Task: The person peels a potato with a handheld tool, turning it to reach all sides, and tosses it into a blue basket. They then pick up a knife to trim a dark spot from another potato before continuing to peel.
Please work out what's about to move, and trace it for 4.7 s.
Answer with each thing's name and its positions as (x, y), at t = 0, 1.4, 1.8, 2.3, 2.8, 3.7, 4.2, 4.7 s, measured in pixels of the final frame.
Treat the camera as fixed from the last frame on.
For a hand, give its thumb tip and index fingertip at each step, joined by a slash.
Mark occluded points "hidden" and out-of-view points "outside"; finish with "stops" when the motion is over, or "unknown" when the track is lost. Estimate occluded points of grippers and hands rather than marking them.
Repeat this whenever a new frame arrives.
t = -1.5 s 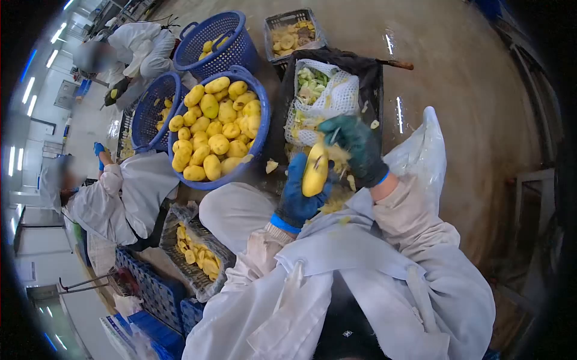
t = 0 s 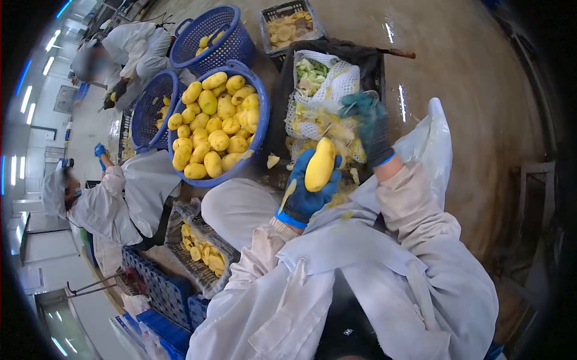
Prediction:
metal wire peeler: (343, 121) (339, 143) (339, 137) (351, 118) (347, 123) (349, 124) (329, 149) (353, 117)
left hand: (318, 183)/(321, 153) (321, 169)/(311, 139) (320, 173)/(298, 134) (320, 163)/(314, 138) (341, 174)/(317, 143) (341, 171)/(326, 146) (323, 157)/(320, 144) (314, 158)/(331, 151)
right hand: (353, 109)/(346, 109) (352, 103)/(341, 113) (351, 99)/(336, 109) (364, 91)/(346, 98) (354, 105)/(344, 107) (361, 105)/(349, 106) (351, 112)/(337, 118) (373, 90)/(358, 94)

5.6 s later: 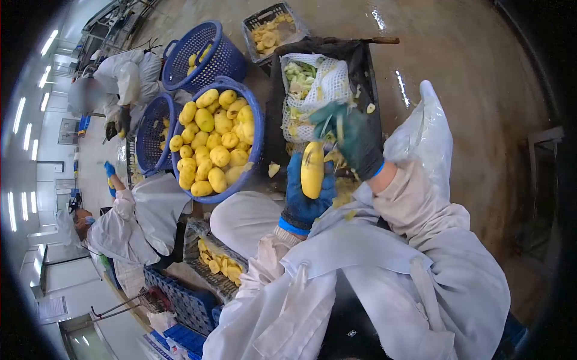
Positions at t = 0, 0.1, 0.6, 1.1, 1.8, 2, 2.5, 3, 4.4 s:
smaller yellow potato: (312, 170) (314, 170) (317, 174) (319, 168) (314, 154) (311, 152) (314, 158) (313, 167) (283, 136)
metal wire peeler: (321, 144) (326, 134) (327, 134) (322, 159) (346, 136) (355, 128) (344, 121) (322, 123) (339, 84)
left hand: (297, 160)/(322, 156) (299, 160)/(323, 154) (313, 177)/(322, 156) (321, 170)/(316, 152) (295, 146)/(305, 140) (289, 146)/(301, 138) (294, 148)/(307, 138) (295, 148)/(304, 131) (285, 132)/(280, 122)
right hand: (338, 105)/(328, 111) (342, 101)/(331, 107) (339, 96)/(326, 103) (340, 108)/(329, 115) (362, 102)/(348, 106) (369, 97)/(356, 101) (350, 94)/(337, 99) (335, 93)/(319, 105) (343, 52)/(335, 60)

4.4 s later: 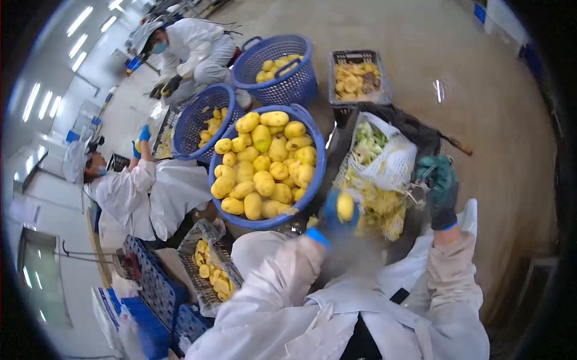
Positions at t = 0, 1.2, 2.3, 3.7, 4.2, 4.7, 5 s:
large yellow potato: (264, 183) (265, 183) (360, 253) (209, 274) (201, 307) (188, 320) (194, 308)
metal wire peeler: (419, 191) (415, 198) (364, 260) hidden (211, 298) (198, 291) (179, 265)
knife with brown handle: (453, 142) (453, 142) (453, 142) (302, 161) (197, 301) (187, 292) (165, 261)
potato end piece with dark spot: hidden hidden hidden (206, 249) (195, 290) (190, 268) hidden
left hand: (348, 204)/(347, 192) (264, 192)/(262, 175) (355, 255)/(369, 227) (199, 283)/(199, 260) (192, 313)/(192, 299) (180, 326)/(178, 312) (180, 315)/(183, 298)
right hand: (438, 165)/(426, 167) (429, 165)/(420, 172) (383, 226)/(372, 220) (331, 190)/(316, 166) (214, 298)/(198, 297) (202, 291)/(188, 289) (181, 267)/(169, 258)

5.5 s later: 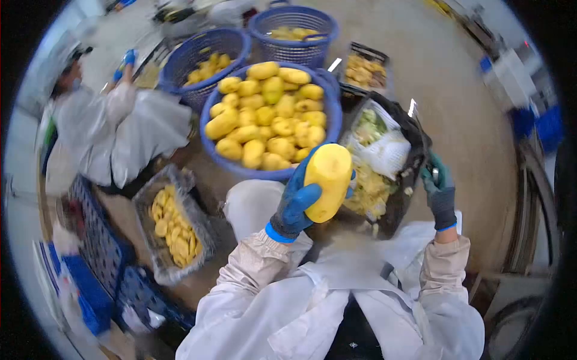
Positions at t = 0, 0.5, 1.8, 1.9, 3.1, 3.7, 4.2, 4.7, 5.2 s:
large yellow potato: (327, 182) (372, 169) (359, 174) (356, 172) (390, 203) (395, 205) (392, 210) (390, 199) (396, 201)
metal wire peeler: (435, 174) (449, 166) (446, 157) (446, 151) (395, 169) (403, 190) (407, 186) (395, 206) (414, 188)
knife with brown handle: (422, 139) (446, 147) (444, 151) (443, 147) stops
left hand: (314, 188)/(331, 153) (375, 166)/(375, 153) (358, 170)/(359, 161) (355, 168)/(356, 159) (391, 200)/(395, 188) (399, 217)/(400, 193) (390, 214)/(392, 191) (398, 216)/(394, 186) (407, 223)/(399, 187)
right hand: (425, 172)/(431, 154) (443, 165)/(445, 153) (443, 160)/(444, 159) (444, 156)/(444, 154) (403, 158)/(398, 154) (419, 177)/(410, 167) (420, 177)/(414, 172) (418, 182)/(409, 175) (423, 175)/(415, 172)

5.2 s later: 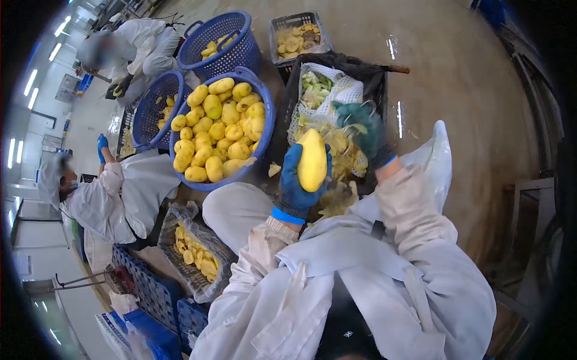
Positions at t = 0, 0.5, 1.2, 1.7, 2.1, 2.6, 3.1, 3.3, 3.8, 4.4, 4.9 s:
large yellow potato: (312, 160) (319, 168) (313, 161) (317, 159) (322, 156) (317, 172) (319, 167) (323, 171) (324, 169) (311, 163) (308, 159)
metal wire peeler: (343, 133) (356, 118) (320, 167) (324, 162) (329, 147) (318, 165) (344, 127) (353, 115) (353, 114) (331, 143) (332, 136)
left hand: (333, 178)/(314, 143) (340, 181)/(321, 145) (332, 177)/(315, 143) (325, 167)/(310, 139) (334, 178)/(323, 149) (315, 160)/(321, 145) (327, 180)/(318, 148) (318, 162)/(322, 143) (326, 173)/(321, 143) (330, 179)/(306, 146) (291, 144)/(311, 137)
right hand: (346, 115)/(336, 115) (359, 100)/(349, 100) (336, 134)/(326, 137) (347, 124)/(332, 126) (342, 119)/(326, 126) (329, 131)/(321, 129) (355, 104)/(343, 108) (356, 102)/(347, 102) (359, 100)/(347, 101) (345, 120)/(337, 118) (333, 121)/(324, 120)

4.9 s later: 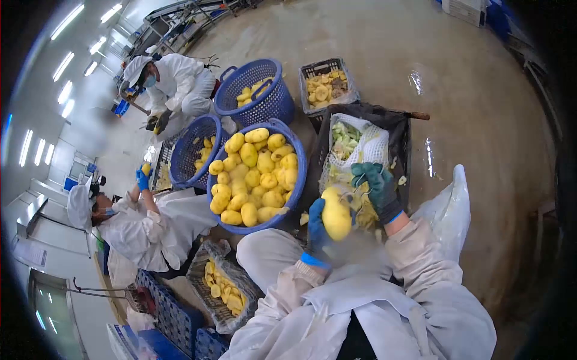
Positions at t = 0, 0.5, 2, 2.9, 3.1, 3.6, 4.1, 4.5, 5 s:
large yellow potato: (335, 213) (349, 210) (350, 220) (348, 209) (345, 208) (347, 210) (347, 212) (350, 215) (348, 222)
metal wire peeler: (357, 192) (366, 175) (363, 193) (362, 182) (352, 211) (355, 198) (368, 184) (357, 201) (371, 174)
left hand: (320, 200)/(339, 192) (335, 194)/(353, 188) (339, 213)/(354, 201) (335, 198)/(348, 193) (333, 197)/(344, 190) (345, 203)/(354, 194) (365, 218)/(357, 199) (341, 210)/(352, 194) (341, 213)/(344, 204)
right hand: (358, 178)/(350, 177) (377, 159)/(364, 162) (381, 158)/(370, 160) (383, 162)/(369, 166) (373, 173)/(362, 177) (381, 166)/(368, 169) (377, 167)/(373, 164) (375, 170)/(360, 173) (383, 146)/(373, 152)

